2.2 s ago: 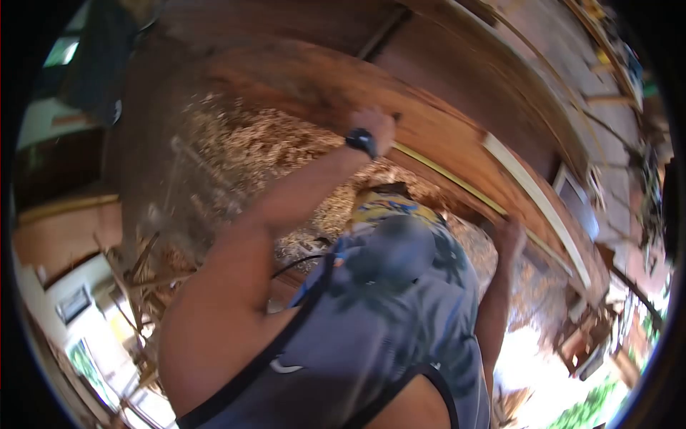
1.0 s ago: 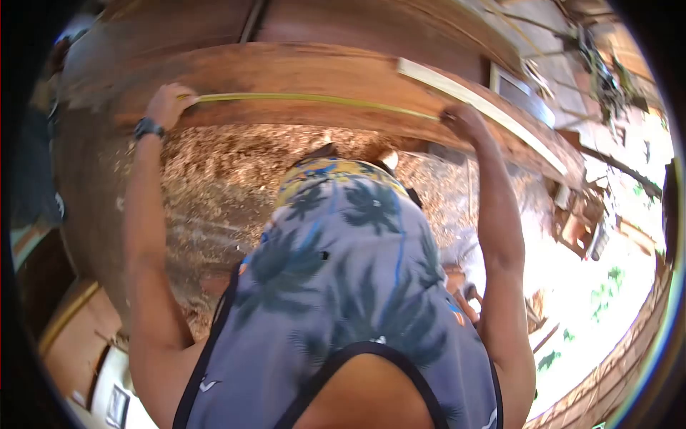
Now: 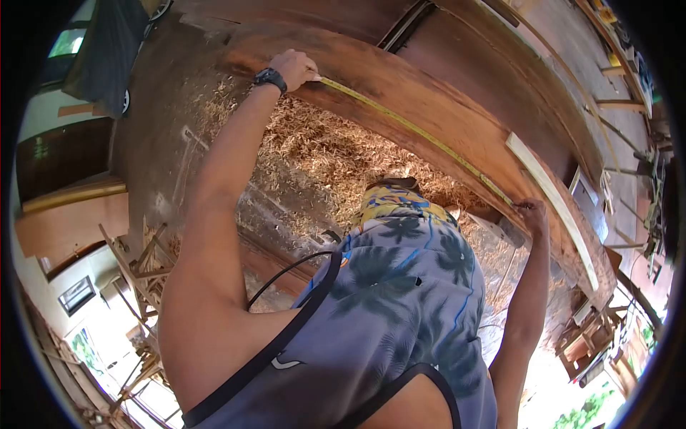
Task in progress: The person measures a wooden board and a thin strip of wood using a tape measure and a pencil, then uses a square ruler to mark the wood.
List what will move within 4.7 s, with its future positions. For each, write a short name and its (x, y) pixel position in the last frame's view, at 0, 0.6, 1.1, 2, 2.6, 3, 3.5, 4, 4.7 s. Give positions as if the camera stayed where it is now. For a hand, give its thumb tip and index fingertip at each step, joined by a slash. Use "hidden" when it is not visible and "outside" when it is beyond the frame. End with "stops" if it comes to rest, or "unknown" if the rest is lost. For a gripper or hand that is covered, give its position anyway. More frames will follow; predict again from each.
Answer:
yellow tape measure: (313, 76) (293, 58) (292, 56) (287, 76) (281, 99) (287, 92) (286, 81) (263, 73) (258, 75)
left hand: (316, 76)/(311, 72) (301, 60)/(296, 51) (302, 58)/(295, 49) (296, 81)/(290, 70) (288, 104)/(284, 92) (293, 99)/(296, 80) (295, 85)/(287, 75) (272, 77)/(267, 65) (267, 79)/(256, 71)

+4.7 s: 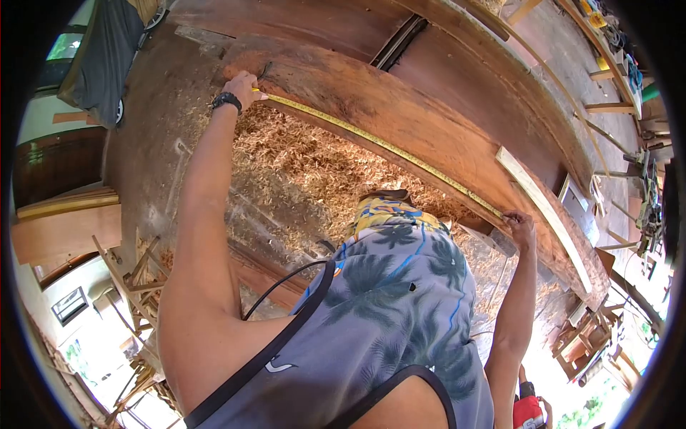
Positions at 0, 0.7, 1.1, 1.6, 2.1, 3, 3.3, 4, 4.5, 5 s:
yellow tape measure: (255, 91) (256, 93) (256, 92) (269, 95) (257, 95) (259, 92) (269, 100) (384, 165) (406, 207) (458, 239)
left hand: (263, 95)/(252, 86) (264, 97)/(252, 89) (263, 92)/(260, 85) (261, 91)/(248, 84) (264, 98)/(253, 86) (264, 96)/(254, 85) (278, 106)/(268, 93) (399, 169)/(379, 161) (423, 201)/(417, 202) (465, 245)/(459, 238)
right hand: (507, 220)/(506, 215) (505, 218)/(505, 215) (506, 216)/(506, 213) (503, 217)/(504, 212) (505, 217)/(504, 213) (507, 217)/(506, 213) (506, 223)/(505, 218) (454, 212)/(455, 206) (451, 237)/(453, 234) (455, 258)/(456, 253)

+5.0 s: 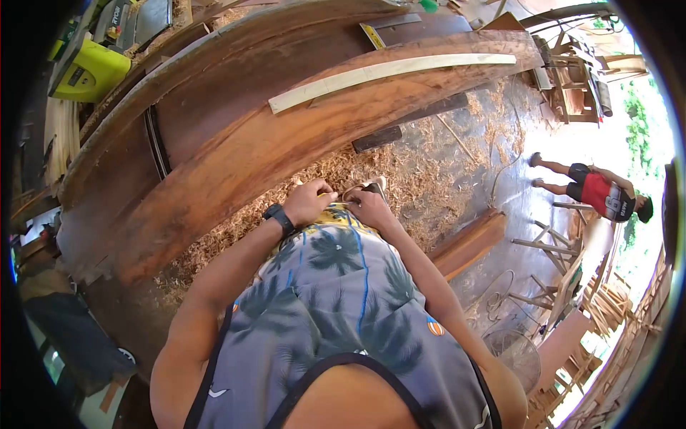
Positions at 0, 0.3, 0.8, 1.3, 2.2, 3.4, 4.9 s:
yellow tape measure: (325, 197) (361, 193) hidden hidden hidden (281, 130) (344, 110)
thin pale wood strip: (391, 68) (391, 68) (408, 63) (403, 43) (357, 30) stops
left hand: (332, 195)/(327, 194) (356, 191)/(359, 187) (298, 99)/(288, 86) (283, 67)/(279, 52) (255, 75)/(250, 62) (297, 139)/(282, 94) (358, 127)/(368, 90)
right hand: (349, 204)/(349, 199) (366, 204)/(366, 201) (420, 195)/(419, 192) (445, 196)/(445, 193) (427, 158)/(424, 160) (361, 100)/(337, 81) (404, 132)/(407, 125)

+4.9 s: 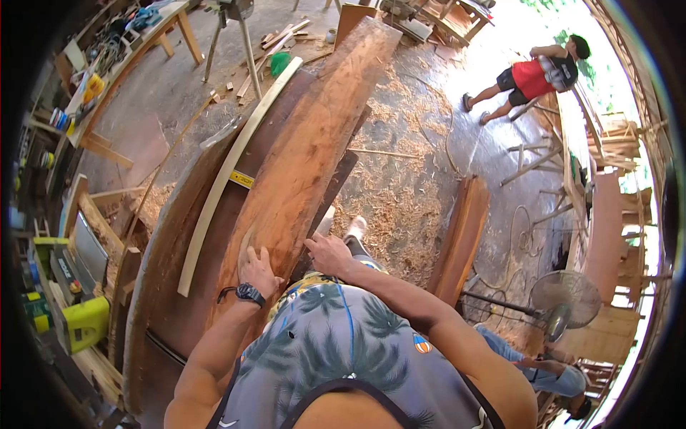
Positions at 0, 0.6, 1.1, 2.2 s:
left hand: (278, 279)/(262, 247) (291, 276)/(272, 264) (306, 244)/(293, 229) (398, 193)/(392, 185)
right hand: (311, 255)/(311, 247) (380, 253)/(379, 251) (452, 315)/(462, 318) (412, 326)/(410, 326)

